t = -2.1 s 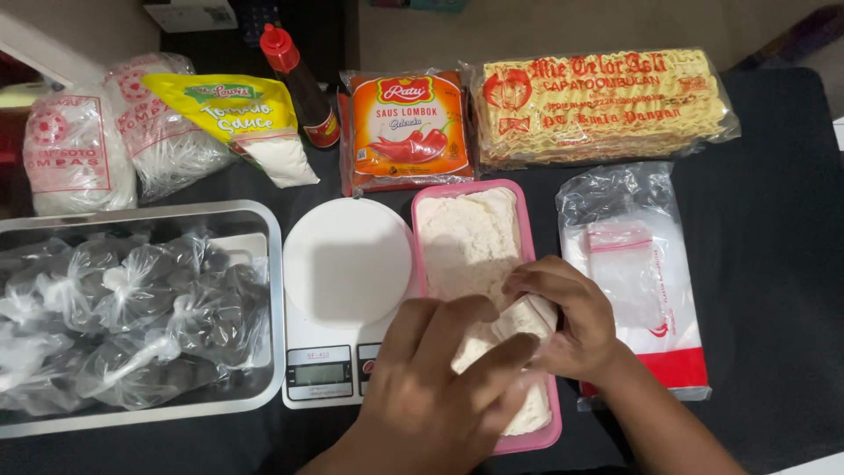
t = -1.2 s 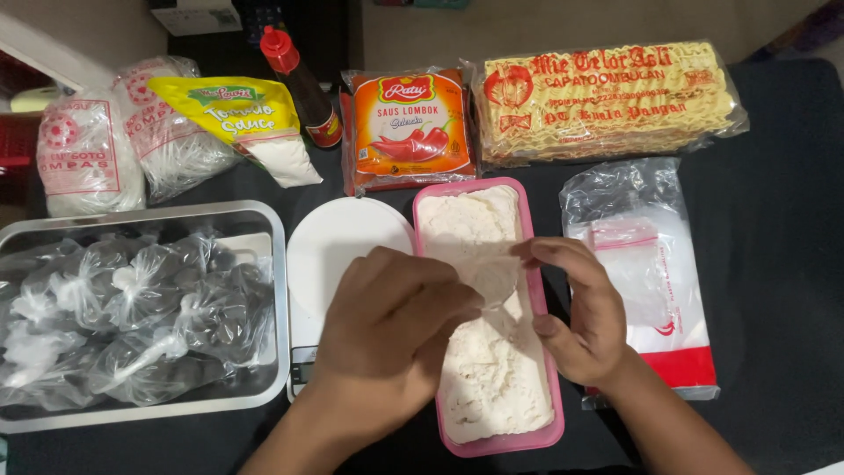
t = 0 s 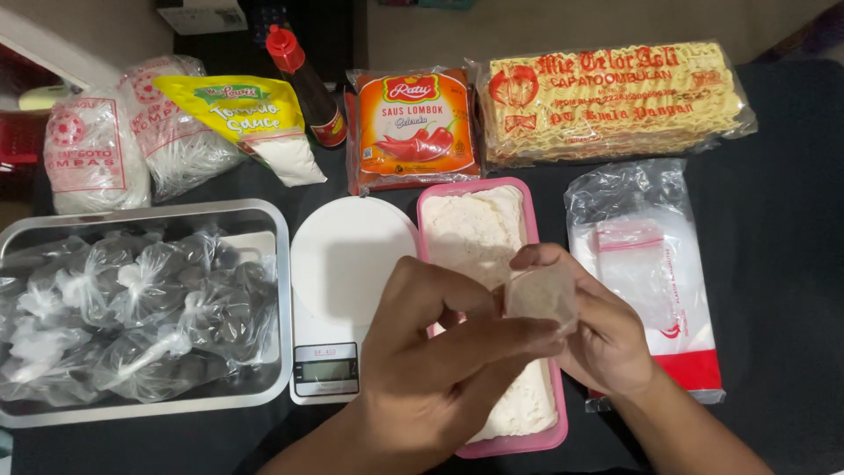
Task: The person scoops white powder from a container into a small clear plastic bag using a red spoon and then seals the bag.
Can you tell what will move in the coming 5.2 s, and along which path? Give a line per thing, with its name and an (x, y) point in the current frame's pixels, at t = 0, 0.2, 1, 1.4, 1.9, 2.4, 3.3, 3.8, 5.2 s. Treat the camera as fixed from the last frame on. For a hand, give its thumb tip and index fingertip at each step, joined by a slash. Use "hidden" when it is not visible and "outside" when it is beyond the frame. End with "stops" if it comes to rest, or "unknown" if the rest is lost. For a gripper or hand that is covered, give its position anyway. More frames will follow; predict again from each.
small clear zip bag: (542, 298) (559, 293) (550, 273) (540, 265) (544, 267) (539, 282) (492, 299) (498, 293) (567, 290)
small red spoon: (450, 319) (455, 320) (470, 332) (463, 330) (474, 321) hidden hidden hidden (456, 311)
left hand: (540, 336)/(551, 323) (566, 334)/(578, 307) (481, 340)/(443, 333) (469, 325)/(432, 336) (475, 334)/(445, 341) (490, 333)/(499, 312) (468, 309)/(475, 323) (456, 304)/(466, 302) (465, 315)/(436, 301)
right hand: (555, 295)/(521, 269) (581, 314)/(535, 271) (592, 245)/(550, 251) (585, 259)/(545, 245) (584, 253)/(546, 242) (580, 256)/(541, 251) (551, 299)/(529, 258) (532, 320)/(514, 306) (597, 315)/(541, 269)

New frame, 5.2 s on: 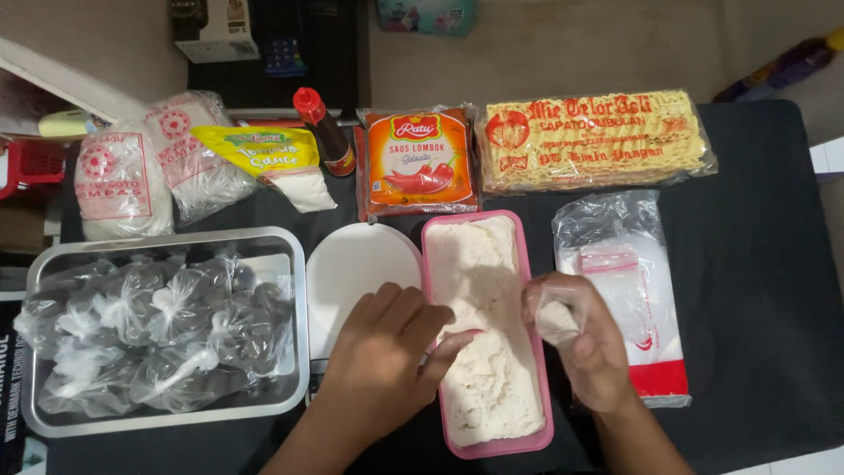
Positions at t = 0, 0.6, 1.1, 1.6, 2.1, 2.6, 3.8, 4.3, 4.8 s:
small clear zip bag: (558, 318) (537, 312) (536, 319) (520, 325) (519, 327) (542, 323) (515, 326) (530, 324) (533, 326)
small red spoon: (464, 334) (474, 333) (468, 333) (451, 331) (444, 333) (476, 311) (501, 311) (482, 318) (464, 312)
left hand: (472, 338)/(447, 325) (473, 345)/(453, 347) (455, 338)/(452, 344) (428, 327)/(426, 345) (412, 324)/(402, 352) (451, 329)/(460, 323) (478, 330)/(489, 318) (436, 348)/(437, 336) (455, 319)/(471, 305)
right hand: (582, 341)/(536, 297) (544, 345)/(529, 284) (542, 348)/(525, 296) (517, 357)/(518, 299) (517, 364)/(519, 300) (544, 354)/(538, 298) (504, 361)/(515, 296) (525, 359)/(533, 299) (527, 354)/(533, 299)

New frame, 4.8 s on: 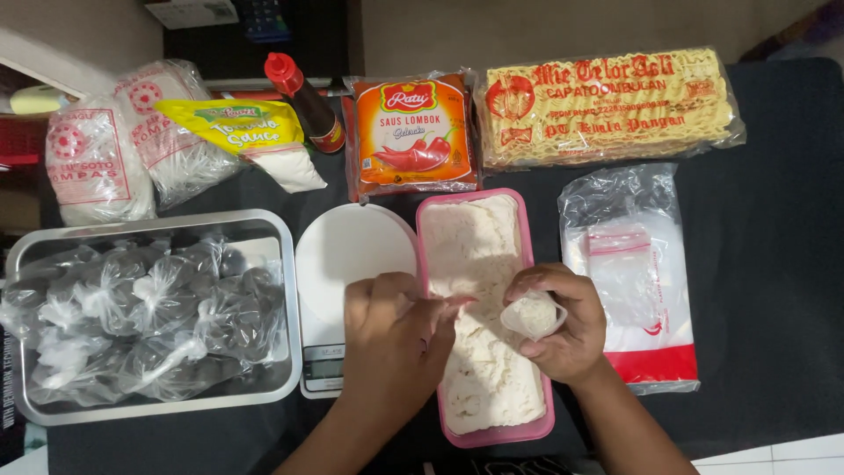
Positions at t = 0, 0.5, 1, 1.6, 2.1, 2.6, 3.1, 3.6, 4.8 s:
small clear zip bag: (533, 317) (526, 317) (516, 318) (522, 323) (525, 324) (525, 325) (526, 325) (523, 327) (512, 331)
small red spoon: (459, 301) (440, 312) (457, 317) (522, 329) (522, 324) (522, 321) (520, 322) (521, 332) hidden
left hand: (449, 309)/(467, 293) (409, 305)/(398, 321) (411, 313)/(423, 312) (482, 327)/(501, 327) (492, 339)/(513, 331) (499, 343)/(511, 332) (512, 349)/(508, 329) (491, 349)/(499, 336) (464, 352)/(500, 346)
right hand: (526, 348)/(534, 287) (516, 355)/(530, 289) (500, 358)/(516, 287) (500, 368)/(512, 294) (498, 367)/(513, 296) (504, 364)/(517, 297) (501, 365)/(517, 298) (499, 368)/(512, 301) (501, 371)/(507, 299)

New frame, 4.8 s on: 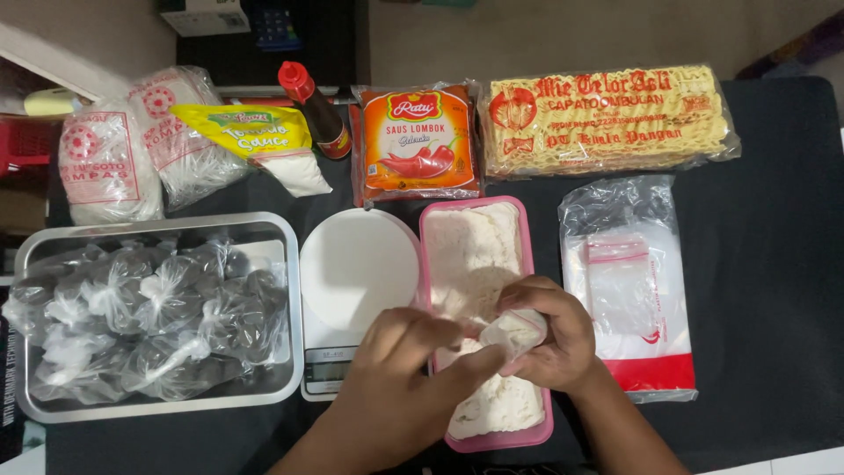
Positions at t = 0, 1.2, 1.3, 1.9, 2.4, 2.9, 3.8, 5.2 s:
small clear zip bag: (514, 334) (490, 327) (494, 329) (538, 315) (575, 307) (569, 312) (562, 315) (509, 317)
small red spoon: hidden (446, 336) (447, 337) (453, 340) (461, 343) (454, 314) (436, 248) (433, 298)
left hand: (468, 353)/(503, 347) (462, 347)/(469, 343) (461, 338)/(469, 339) (494, 336)/(503, 281) (448, 345)/(433, 345) (463, 351)/(483, 342) (426, 273)/(436, 249) (390, 286)/(405, 288)
right hand: (503, 374)/(509, 304) (522, 351)/(501, 340) (522, 347)/(507, 314) (547, 344)/(525, 280) (595, 349)/(542, 288) (588, 356)/(533, 301) (579, 350)/(530, 306) (496, 356)/(506, 285)

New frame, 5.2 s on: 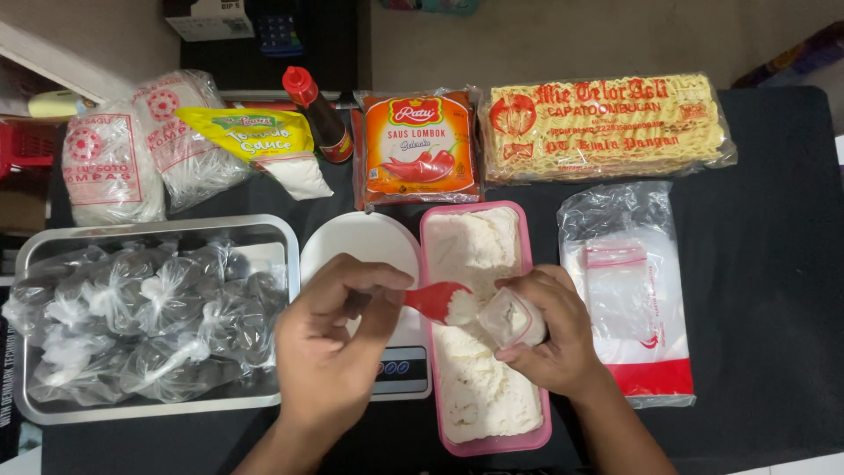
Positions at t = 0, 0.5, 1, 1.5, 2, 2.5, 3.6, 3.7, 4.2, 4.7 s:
small clear zip bag: (510, 321) (523, 325) (527, 327) (529, 328) (592, 307) (599, 305) (562, 326) (551, 326) (515, 327) (531, 329)
small red spoon: (437, 301) (512, 319) (517, 319) (520, 331) (470, 353) hidden (482, 337) (469, 330) (441, 307) (534, 329)
left hand: (393, 288)/(408, 291) (508, 370)/(540, 334) (496, 361)/(518, 337) (489, 371)/(507, 354) (456, 352)/(472, 348) (461, 375)/(475, 365) (467, 333)/(476, 330) (450, 325)/(456, 319) (405, 299)/(411, 299) (503, 343)/(544, 345)
right hand: (498, 359)/(508, 289) (515, 328)/(507, 292) (509, 359)/(513, 299) (517, 361)/(521, 295) (639, 330)/(561, 279) (664, 321)/(583, 279) (560, 362)/(548, 293) (547, 362)/(541, 294) (505, 362)/(510, 297) (514, 342)/(516, 298)

